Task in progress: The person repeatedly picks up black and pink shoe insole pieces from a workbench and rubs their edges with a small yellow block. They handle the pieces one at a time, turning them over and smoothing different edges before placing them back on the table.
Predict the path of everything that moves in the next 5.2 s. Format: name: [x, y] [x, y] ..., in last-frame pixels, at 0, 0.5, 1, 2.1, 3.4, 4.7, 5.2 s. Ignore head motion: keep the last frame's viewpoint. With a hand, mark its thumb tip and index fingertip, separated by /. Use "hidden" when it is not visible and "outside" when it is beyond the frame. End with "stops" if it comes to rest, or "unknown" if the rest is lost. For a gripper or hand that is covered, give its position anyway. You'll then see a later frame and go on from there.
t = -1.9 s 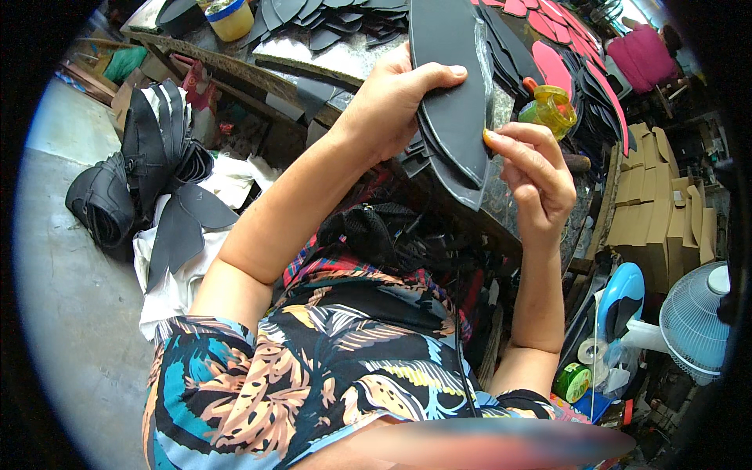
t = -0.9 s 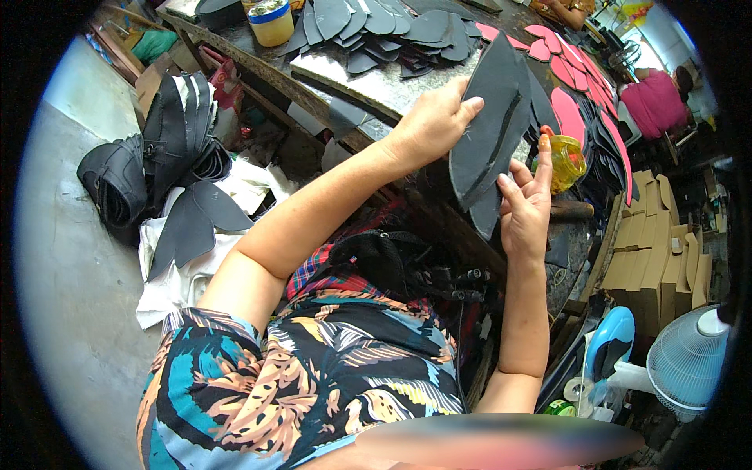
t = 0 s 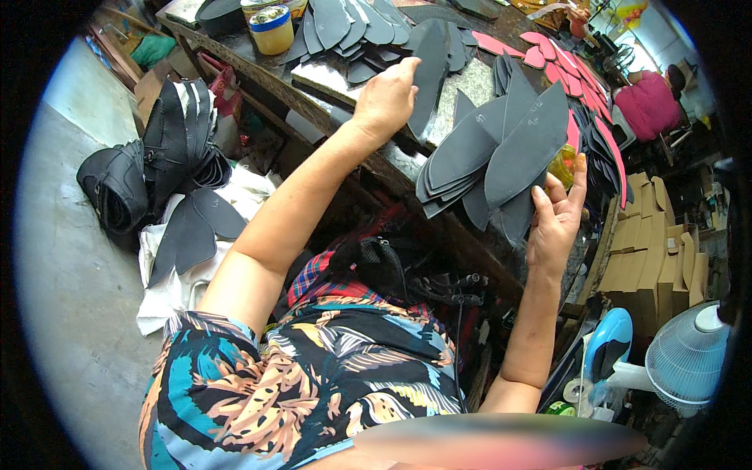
black leaf-shaped shoe piece: [429, 70] [451, 77] stops
black shoe piece marked 9½: [526, 146] [507, 145] [478, 142] [489, 152] [490, 137] [457, 114] [473, 112]
black shoe piece marked 9½x: [515, 214] [504, 230] [430, 223] [439, 249] [467, 235] [468, 188] [460, 204]
left hand: [416, 88]/[415, 59] [499, 162]/[487, 161] [473, 151]/[476, 140] [480, 152]/[482, 124] [483, 128]/[488, 115] [455, 113]/[459, 92] [466, 128]/[461, 95]
right hand: [536, 189]/[576, 157] [527, 192]/[577, 148] [558, 144]/[563, 155] [593, 191]/[551, 138] [549, 241]/[509, 167] [607, 157]/[580, 147] [583, 137]/[572, 142]

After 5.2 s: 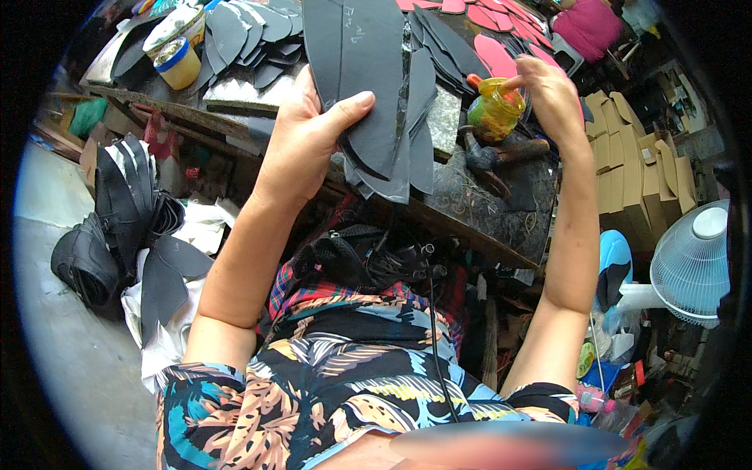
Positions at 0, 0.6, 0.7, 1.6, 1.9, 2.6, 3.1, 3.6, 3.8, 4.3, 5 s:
black shoe piece marked 9½: [371, 76] [363, 85] [361, 84] [372, 88] [371, 74] [275, 38] [337, 40] [335, 37] [325, 62] stops
black shoe piece marked 9½x: [392, 176] [404, 183] [404, 184] [404, 188] [394, 179] [471, 83] [482, 81] [486, 86] [488, 80] [345, 81] [331, 91]
left hand: [371, 95]/[362, 64] [389, 91]/[374, 59] [385, 93]/[372, 57] [394, 98]/[370, 55] [377, 82]/[381, 63] [279, 40]/[287, 28] [344, 49]/[333, 34] [342, 48]/[321, 24] [405, 82]/[388, 56] [359, 122]/[371, 120] [335, 122]/[352, 112]
right hand: [516, 66]/[509, 76] [556, 144]/[443, 110] [534, 145]/[428, 111] [480, 133]/[463, 85] [418, 162]/[470, 76] [488, 132]/[534, 88] [499, 141]/[549, 102] [500, 143]/[554, 109] [506, 151]/[567, 108] [552, 127]/[552, 102] [528, 70]/[517, 88]

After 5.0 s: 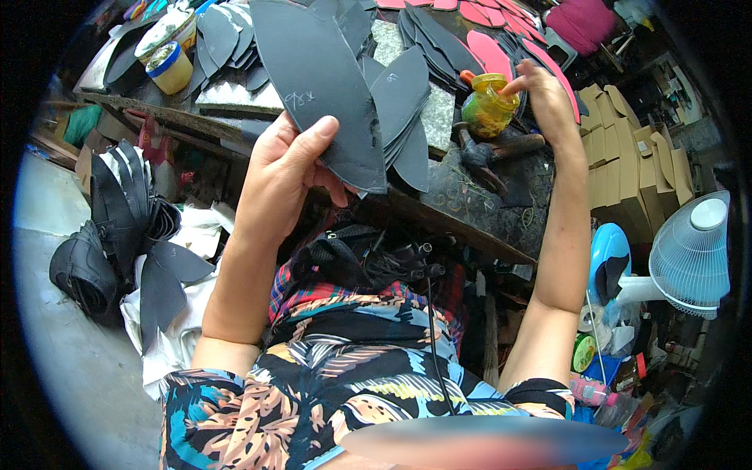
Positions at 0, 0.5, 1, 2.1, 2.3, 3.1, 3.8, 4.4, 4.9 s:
black shoe piece marked 9½x: [323, 92] [374, 104] [382, 107] [395, 116] [398, 123] [387, 119] [374, 111] [368, 106] [346, 93]
left hand: [328, 123]/[345, 112] [391, 149]/[395, 129] [398, 155]/[401, 126] [404, 169]/[409, 141] [409, 175]/[410, 145] [397, 163]/[404, 138] [383, 150]/[390, 128] [376, 141]/[385, 125] [363, 124]/[371, 110]
right hand: [522, 65]/[511, 83] [593, 201]/[501, 112] [526, 181]/[448, 104] [537, 141]/[447, 94] [486, 123]/[428, 70] [502, 156]/[419, 109] [468, 213]/[403, 144] [468, 227]/[401, 157] [429, 266]/[394, 179]

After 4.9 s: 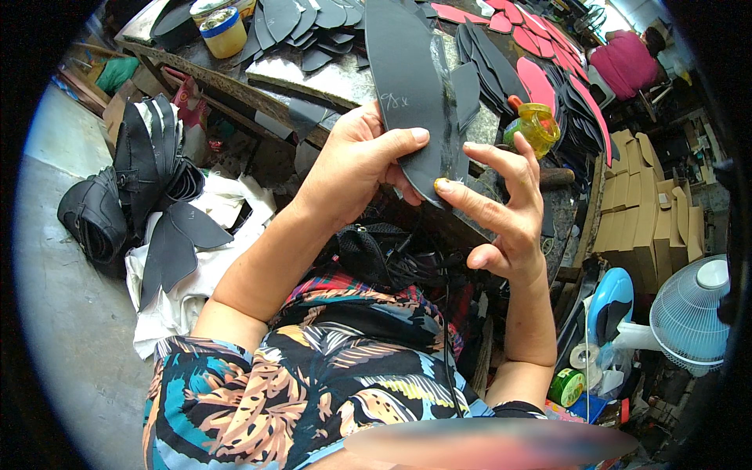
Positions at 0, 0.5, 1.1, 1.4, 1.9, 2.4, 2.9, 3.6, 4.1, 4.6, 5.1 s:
black shoe piece marked 9½x: [410, 94] [402, 87] [390, 90] [413, 105] [422, 110] [428, 109] [451, 126] [443, 124] [425, 110] [404, 95] [390, 89]
left hand: [422, 127]/[429, 115] [419, 114]/[423, 100] [404, 115]/[400, 80] [420, 130]/[422, 101] [428, 134]/[432, 99] [424, 149]/[432, 105] [434, 166]/[448, 119] [431, 161]/[443, 114] [422, 136]/[432, 96] [411, 114]/[413, 84] [399, 104]/[400, 78]
right hand: [461, 273]/[441, 185] [518, 254]/[462, 174] [572, 124]/[554, 115] [565, 91]/[559, 103] [535, 109]/[549, 107] [569, 106]/[567, 117] [611, 141]/[519, 87] [595, 164]/[482, 116] [538, 226]/[465, 150] [492, 256]/[444, 168] [502, 255]/[425, 180]

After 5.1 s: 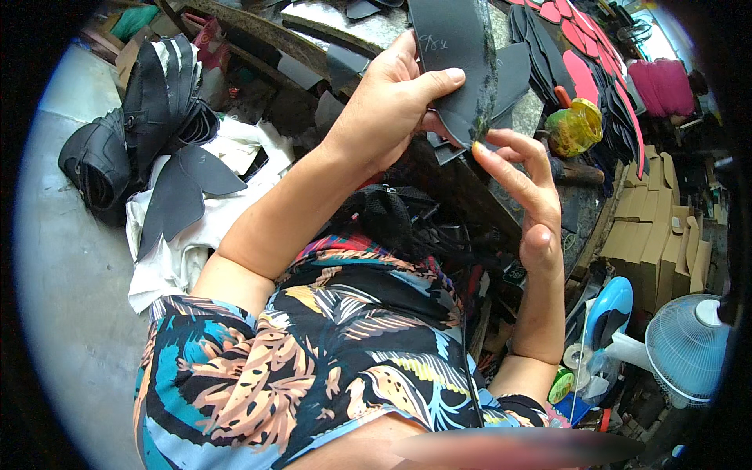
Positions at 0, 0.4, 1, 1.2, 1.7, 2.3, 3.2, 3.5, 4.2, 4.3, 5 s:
black shoe piece marked 9½x: [454, 49] [381, 18] outside [452, 1] [453, 8] stops
black shoe piece marked 97: [509, 76] [509, 76] [509, 76] [509, 76] [509, 76] [509, 76] [509, 76] [509, 76] [509, 76] [509, 76] [496, 87]
small yellow glue jar: [573, 128] [573, 128] [573, 128] [573, 128] [573, 128] [573, 128] [577, 132] [587, 144] [584, 122] stops
left hand: [460, 66]/[461, 41] [383, 47]/[386, 26] [438, 10]/outside [437, 7]/outside outside outside [452, 69]/[452, 57] [454, 71]/[453, 59] [453, 72]/[451, 62] [452, 71]/[452, 62] [471, 92]/[457, 66]
right hand: [551, 245]/[472, 151] [622, 201]/[598, 159] [578, 191]/[583, 164] [578, 190]/[582, 164] [574, 187]/[585, 166] [589, 109]/[588, 118] [572, 131]/[615, 98] [562, 156]/[619, 134] [560, 181]/[577, 156] [552, 174]/[574, 146] [565, 186]/[582, 169]

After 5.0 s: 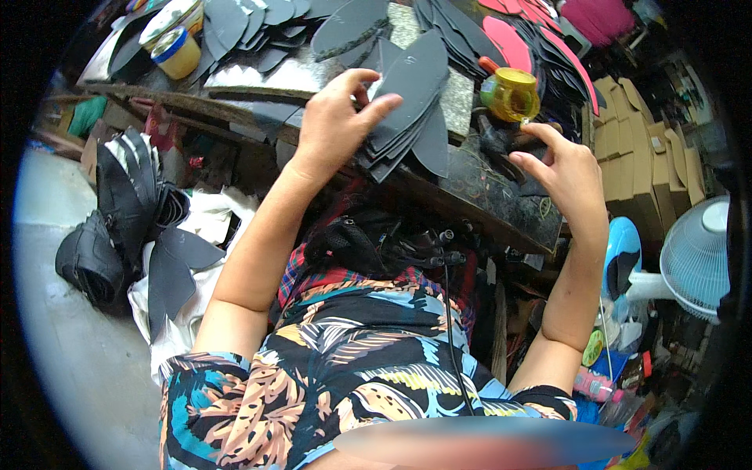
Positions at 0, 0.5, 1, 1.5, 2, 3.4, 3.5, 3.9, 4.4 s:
black shoe piece marked 97: [410, 87] [410, 90] [403, 101] [400, 110] [407, 108] [284, 57] [283, 55] outside [355, 2]
left hand: [391, 100]/[372, 80] [394, 97]/[372, 55] [413, 105]/[415, 80] [409, 118]/[419, 91] [416, 107]/[423, 87] [299, 72]/[299, 48] [293, 67]/[293, 42] [330, 6]/outside [358, 39]/[335, 32]
right hand: [517, 155]/[530, 130] [483, 110]/[505, 59] [464, 92]/[463, 48] [458, 101]/[463, 52] [471, 135]/[454, 85] [515, 165]/[495, 136] [530, 169]/[523, 134] [540, 152]/[539, 122] [490, 120]/[514, 94]

